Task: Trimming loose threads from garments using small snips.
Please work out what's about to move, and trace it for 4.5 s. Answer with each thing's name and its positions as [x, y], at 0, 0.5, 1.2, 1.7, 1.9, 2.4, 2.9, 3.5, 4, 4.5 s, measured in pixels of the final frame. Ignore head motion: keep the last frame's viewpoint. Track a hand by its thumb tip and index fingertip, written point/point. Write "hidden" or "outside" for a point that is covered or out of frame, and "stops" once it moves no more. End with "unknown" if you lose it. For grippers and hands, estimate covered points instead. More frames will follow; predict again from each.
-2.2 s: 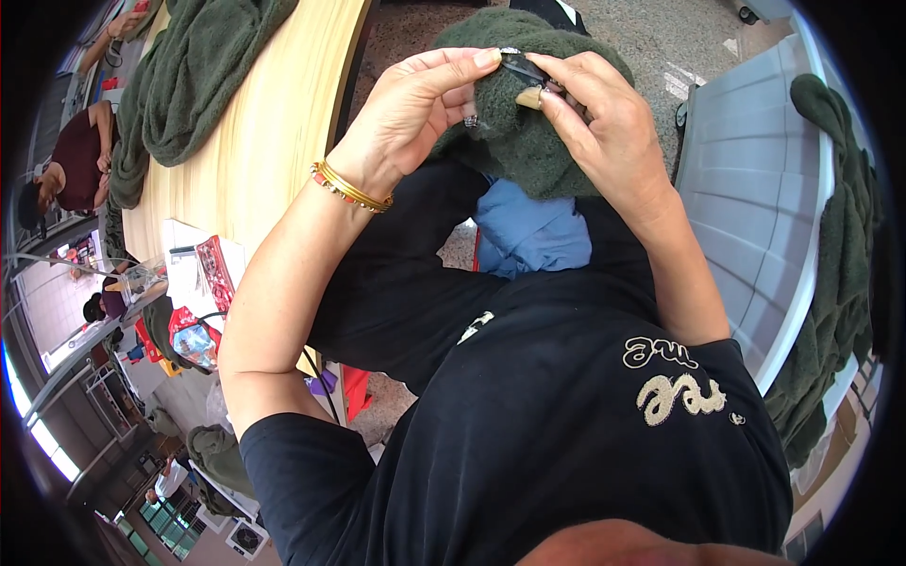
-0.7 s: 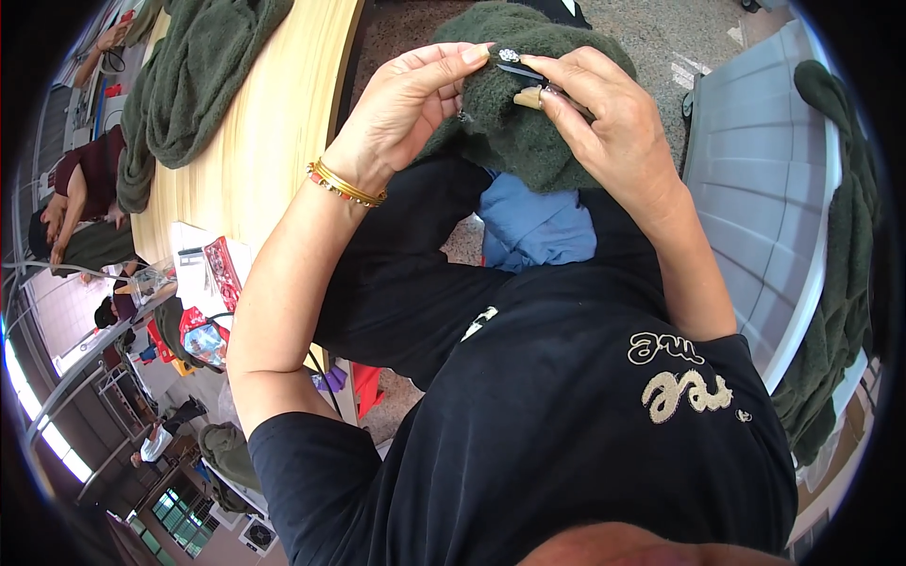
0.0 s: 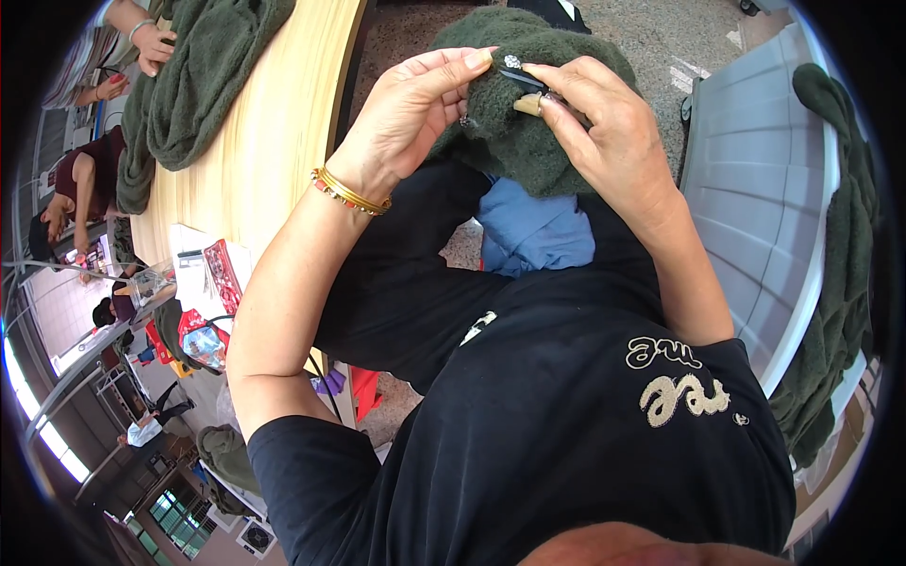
small black thread snips: [535, 86] [543, 77] [547, 81] [564, 107] [568, 93] [577, 85] [573, 89] [570, 83] [622, 83] [636, 85]
dark green fuzzy cardigan: [521, 125] [523, 121] [526, 126] [524, 126] [527, 126] [532, 127] [533, 133] [531, 132] [552, 117] [563, 119]
left hand: [478, 56]/[496, 58] [481, 65]/[493, 56] [497, 78]/[520, 54] [509, 87]/[530, 65] [530, 92]/[546, 74] [527, 84]/[532, 75] [523, 89]/[519, 80] [510, 87]/[514, 79] [500, 78]/[512, 53] [549, 67]/[561, 44]
right hand: [551, 104]/[534, 69] [559, 100]/[545, 63] [557, 99]/[550, 66] [563, 98]/[533, 83] [581, 92]/[547, 82] [576, 109]/[566, 70] [588, 104]/[564, 68] [584, 96]/[560, 66] [612, 94]/[608, 61] [630, 94]/[621, 65]

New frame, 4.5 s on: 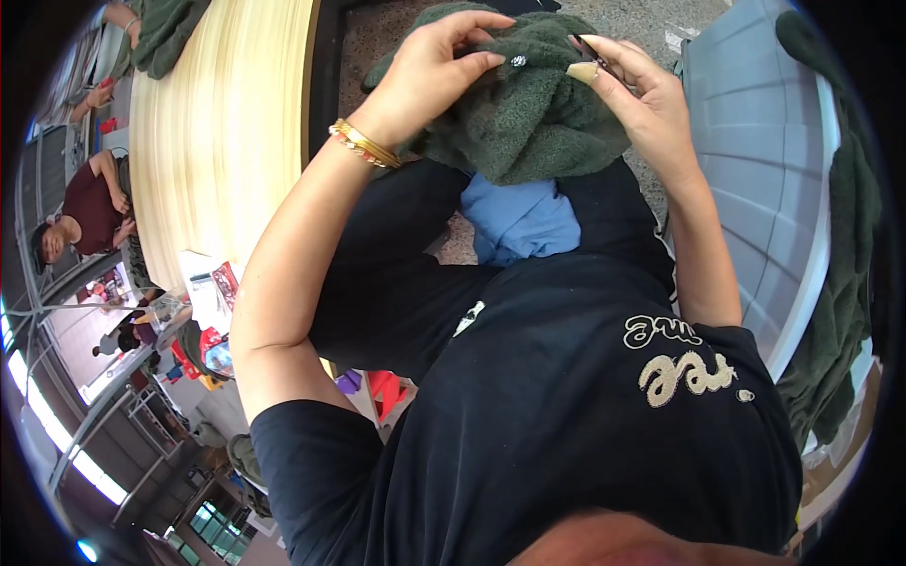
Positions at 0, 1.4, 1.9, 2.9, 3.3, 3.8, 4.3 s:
small black thread snips: [596, 59] [542, 75] [524, 82] [518, 85] [515, 83] [596, 70] [658, 73]
dark green fuzzy cardigan: [524, 108] [472, 129] [478, 128] [482, 129] [483, 133] [507, 105] outside
left hand: [500, 58]/[511, 31] [464, 93]/[477, 65] [471, 89]/[484, 59] [471, 86]/[485, 64] [469, 94]/[484, 65] [479, 148]/[472, 73] unknown
right hand: [590, 71]/[577, 41] [543, 94]/[510, 42] [541, 97]/[501, 52] [539, 98]/[508, 64] [538, 96]/[508, 60] [596, 83]/[580, 38] [653, 81]/[654, 41]

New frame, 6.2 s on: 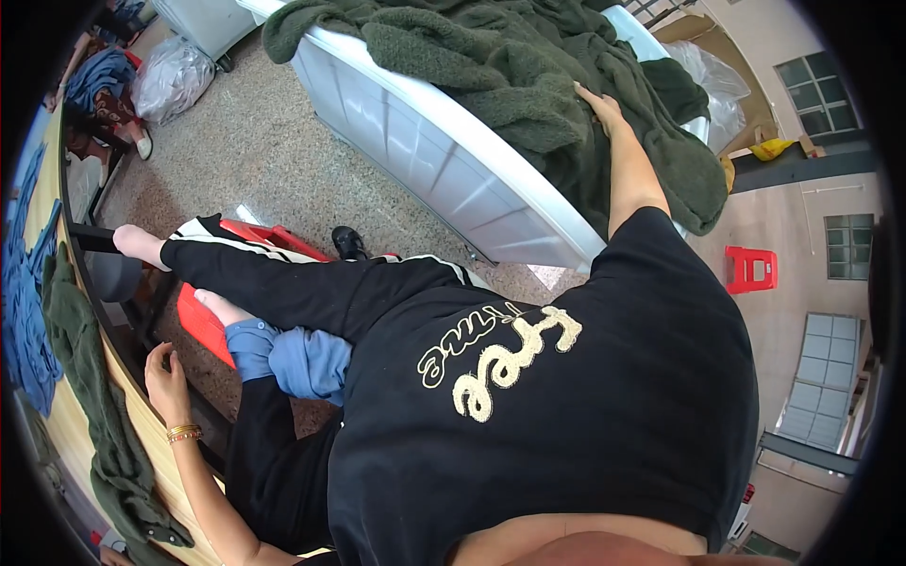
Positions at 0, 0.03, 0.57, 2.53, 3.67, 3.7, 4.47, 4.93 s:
dark green fuzzy cardigan: [566, 85] [566, 85] [567, 41] [240, 274] [312, 275] [303, 275] [239, 305] [328, 243]
left hand: [168, 353]/[163, 345] [169, 352]/[165, 345] [168, 337]/[163, 327] [148, 365]/[148, 359] [205, 311]/[206, 301] [198, 308]/[205, 297] [112, 425]/[113, 415] [196, 381]/[182, 365]
right hand: [578, 88]/[604, 100] [576, 88]/[597, 100] [602, 6]/outside unknown

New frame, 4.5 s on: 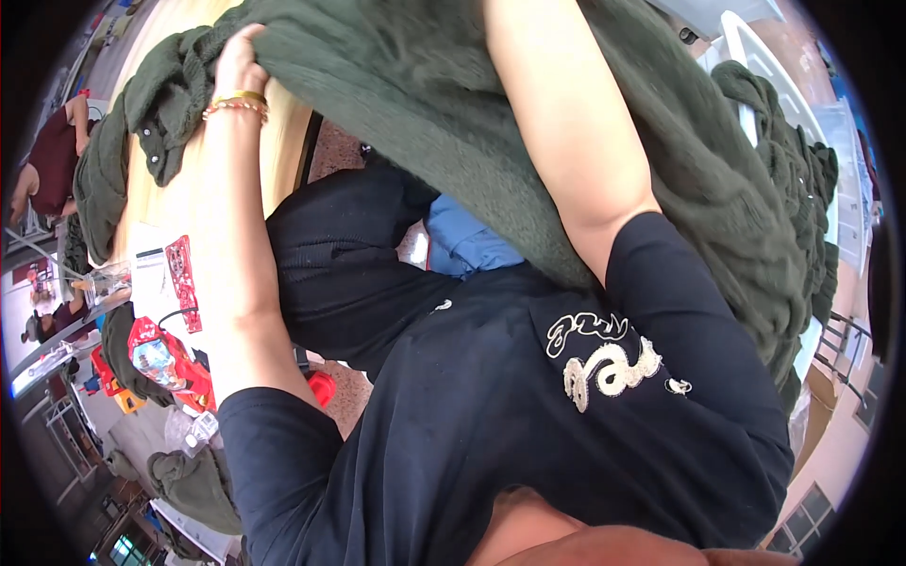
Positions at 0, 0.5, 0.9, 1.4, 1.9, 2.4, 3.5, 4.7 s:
small black thread snips: hidden [470, 100] [525, 57] [619, 66] [713, 94] [552, 133] [485, 135] [477, 116]
dark green fuzzy cardigan: [481, 120] [582, 186] [642, 223] [620, 224] [515, 176] [467, 176] [472, 180] [490, 198]
left hand: [249, 30]/[259, 27] [364, 105]/[369, 82] [590, 172]/[595, 161] [576, 129]/[587, 122] [302, 15]/[312, 8] [319, 64]/[335, 48] [362, 142]/[368, 133] [398, 179]/[381, 169]
right hand: outside [449, 72]/[434, 75] [523, 90]/[512, 90] [719, 119]/[729, 119] [684, 82]/[684, 58] [527, 139]/[516, 114] [467, 150]/[445, 129] [464, 135]/[459, 125]

